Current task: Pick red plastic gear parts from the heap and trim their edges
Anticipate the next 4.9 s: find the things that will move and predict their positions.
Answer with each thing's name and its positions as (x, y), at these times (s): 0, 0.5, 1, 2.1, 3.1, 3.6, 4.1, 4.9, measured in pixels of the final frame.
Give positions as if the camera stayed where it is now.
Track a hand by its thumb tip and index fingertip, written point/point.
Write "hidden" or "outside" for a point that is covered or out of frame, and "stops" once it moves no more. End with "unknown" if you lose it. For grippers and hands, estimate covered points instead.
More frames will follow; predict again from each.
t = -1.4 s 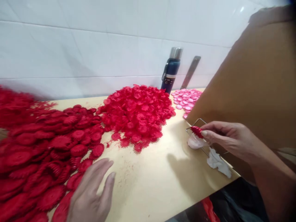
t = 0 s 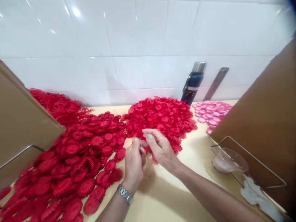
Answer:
left hand: (139, 138)/(143, 149) (120, 134)/(126, 125) (119, 137)/(131, 124) (112, 137)/(122, 125) (120, 138)/(133, 126) (116, 138)/(128, 127) (139, 137)/(138, 130) (118, 135)/(134, 124)
right hand: (147, 134)/(142, 132) (129, 140)/(126, 129) (129, 123)/(132, 114) (121, 148)/(123, 130) (129, 139)/(130, 126) unknown

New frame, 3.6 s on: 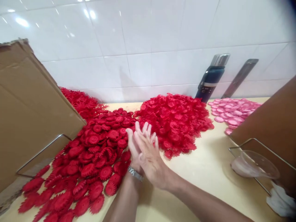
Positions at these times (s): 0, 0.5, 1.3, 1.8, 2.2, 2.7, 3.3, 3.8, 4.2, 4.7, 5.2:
left hand: (131, 131)/(141, 121) (152, 132)/(150, 125) (133, 128)/(147, 119) (149, 128)/(152, 125) (144, 126)/(153, 123) (164, 134)/(165, 129) (158, 132)/(157, 135) (160, 133)/(163, 134) (138, 134)/(143, 123) (133, 129)/(147, 119) unknown

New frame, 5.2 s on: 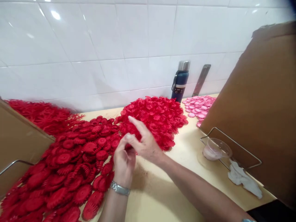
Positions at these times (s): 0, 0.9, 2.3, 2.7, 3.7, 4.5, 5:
red gear-shaped stack: hidden (106, 148) (130, 163) (130, 162) (128, 162) (125, 156) (127, 158)
heap of thin red gear-shaped pieces: (153, 121) (150, 120) (147, 121) (144, 121) (145, 115) (144, 118) (146, 117)
right hand: (131, 133)/(131, 117) (158, 135)/(152, 133) (123, 116)/(120, 108) (123, 110)/(119, 101) (145, 123)/(146, 124) (150, 111)/(150, 106) (163, 134)/(160, 135)

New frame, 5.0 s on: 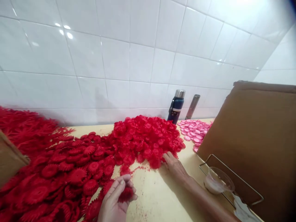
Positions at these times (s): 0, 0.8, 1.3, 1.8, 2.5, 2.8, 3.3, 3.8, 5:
red gear-shaped stack: (126, 194) (116, 186) (136, 198) outside (149, 212) (145, 210) (144, 218) (139, 206) hidden
heap of thin red gear-shaped pieces: (147, 139) (145, 140) (154, 142) stops
left hand: (127, 179)/(129, 177) (122, 182)/(119, 177) (141, 188)/(139, 188) (144, 202)/(146, 213) (145, 190)/(148, 199) (143, 191)/(142, 195) (146, 198)/(145, 209) (139, 187)/(135, 179) (129, 189)/(141, 176)
right hand: (165, 159)/(161, 161) (158, 130)/(160, 124) (153, 187)/(147, 186) (153, 207)/(153, 206) (148, 206)/(144, 202) (154, 183)/(147, 171) (191, 176)/(183, 175) (144, 151)/(139, 143) (137, 177)/(125, 177)

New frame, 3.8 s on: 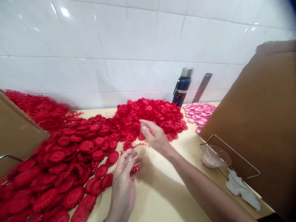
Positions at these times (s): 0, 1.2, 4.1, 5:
red gear-shaped stack: (134, 170) hidden (135, 173) (141, 163)
left hand: (134, 156)/(131, 151) (125, 157)/(136, 148) (123, 155)/(133, 153) (138, 156)/(144, 153)
right hand: (140, 128)/(136, 121) (132, 148)/(123, 149) (133, 142)/(128, 143) (140, 165)/(139, 163)

